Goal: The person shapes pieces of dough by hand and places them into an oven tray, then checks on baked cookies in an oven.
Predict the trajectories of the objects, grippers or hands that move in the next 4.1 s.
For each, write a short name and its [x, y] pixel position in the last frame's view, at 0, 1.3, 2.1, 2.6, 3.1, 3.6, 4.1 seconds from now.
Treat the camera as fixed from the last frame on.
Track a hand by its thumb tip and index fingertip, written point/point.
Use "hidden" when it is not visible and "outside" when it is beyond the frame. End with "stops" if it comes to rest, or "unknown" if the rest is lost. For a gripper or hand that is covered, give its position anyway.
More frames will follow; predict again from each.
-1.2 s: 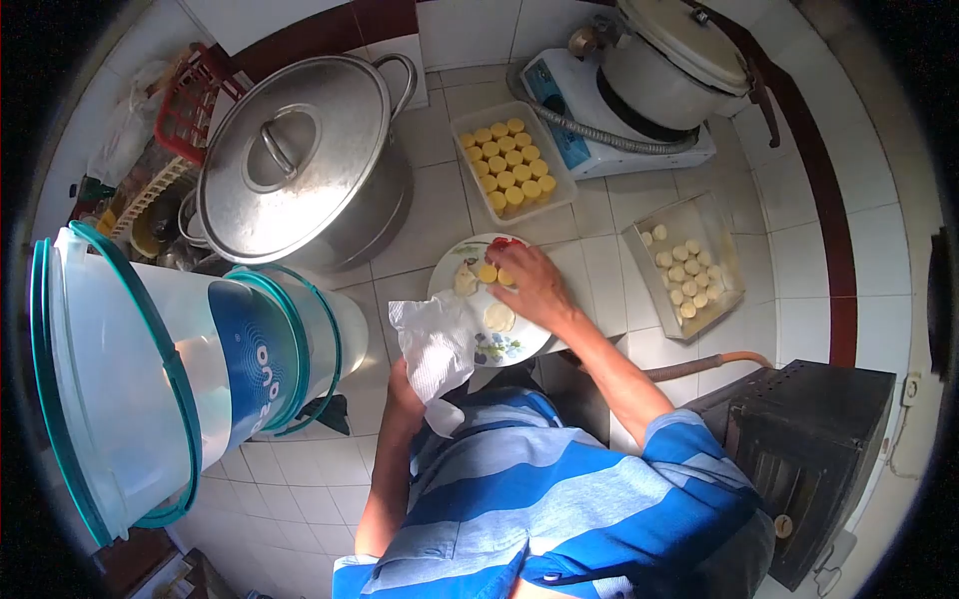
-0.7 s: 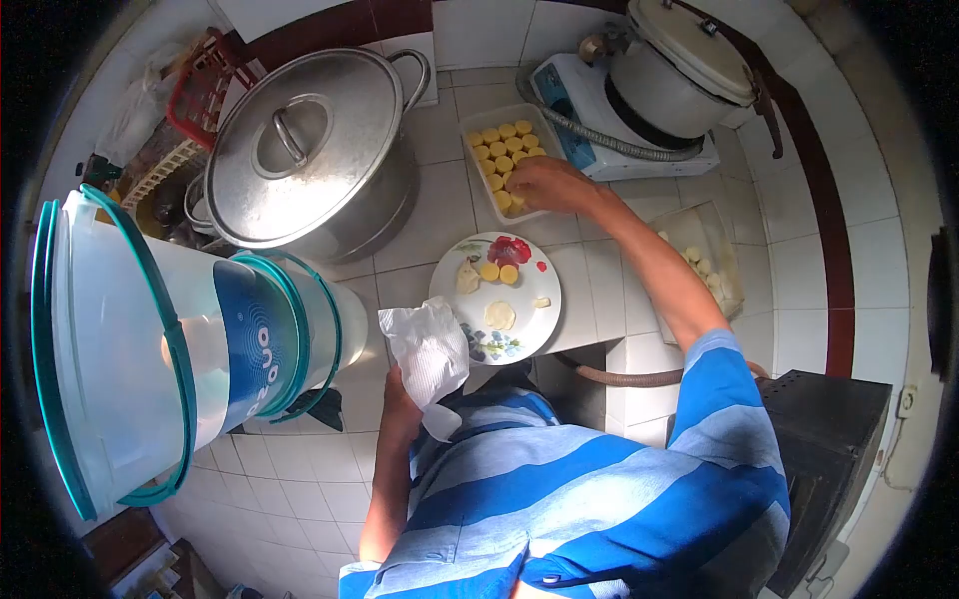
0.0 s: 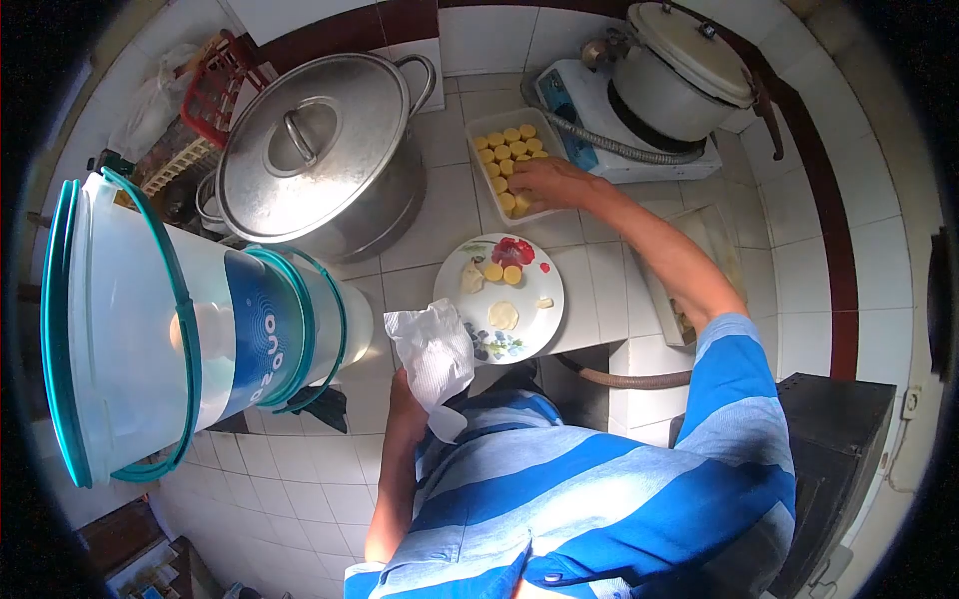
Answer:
white paper towel: [433, 355] [514, 298] [524, 154] stops
round yellow dough piece: [520, 201] hidden [506, 269] [506, 269] [514, 298] [505, 316] [504, 316]
left hand: [442, 369]/[441, 358] [496, 275]/[494, 260] [496, 116]/[480, 91] [460, 267]/[447, 239] [452, 316]/[444, 293] [459, 329]/[453, 306] [470, 327]/[464, 305]
right hand: [534, 205]/[519, 191] [527, 261]/[515, 219] [566, 188]/[562, 176] [518, 264]/[513, 240] [510, 310]/[511, 284] [507, 330]/[503, 309] [504, 327]/[504, 307]

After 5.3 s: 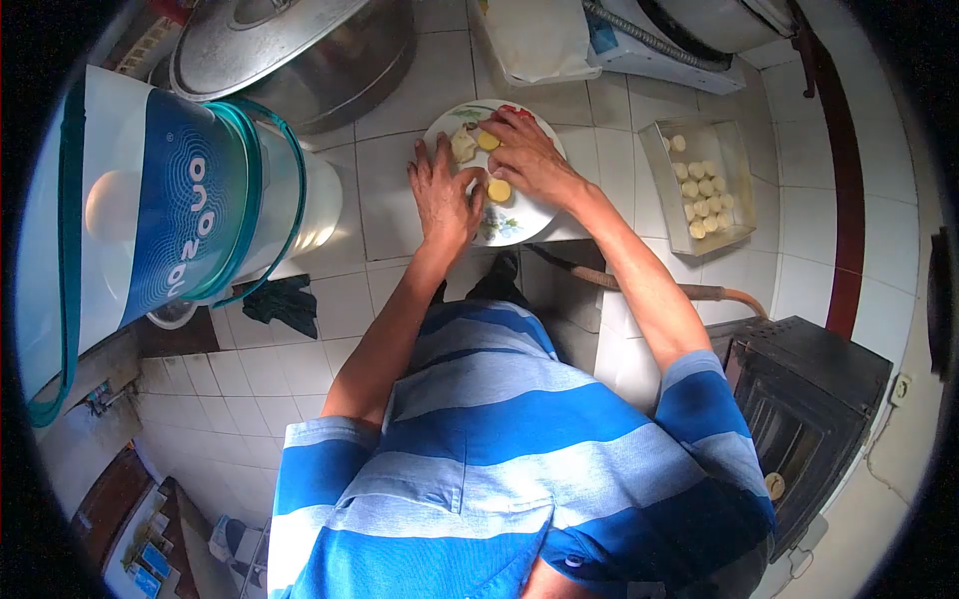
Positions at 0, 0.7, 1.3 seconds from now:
right hand: [496, 174]/[497, 163] [500, 183]/[499, 171] [508, 203]/[501, 171]

